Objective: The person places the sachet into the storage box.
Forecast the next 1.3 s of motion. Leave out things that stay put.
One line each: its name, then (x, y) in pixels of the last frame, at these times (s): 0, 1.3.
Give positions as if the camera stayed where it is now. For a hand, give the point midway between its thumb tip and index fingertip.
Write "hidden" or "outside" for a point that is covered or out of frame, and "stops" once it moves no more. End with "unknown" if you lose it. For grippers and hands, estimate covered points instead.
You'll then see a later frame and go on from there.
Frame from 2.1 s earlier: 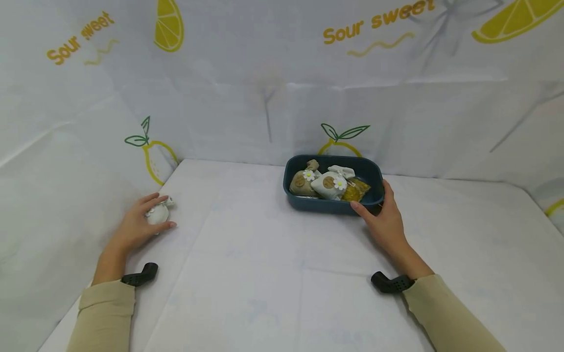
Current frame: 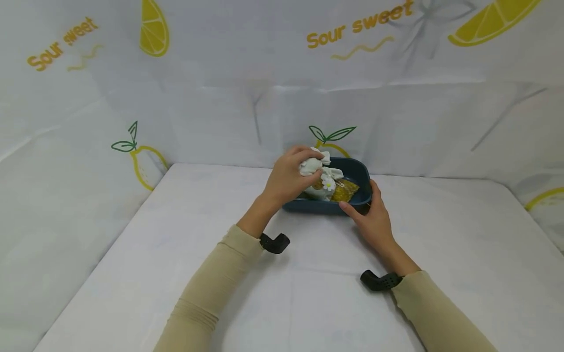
small white fabric sachet: (313, 164) (358, 182)
left hand: (329, 164) (369, 184)

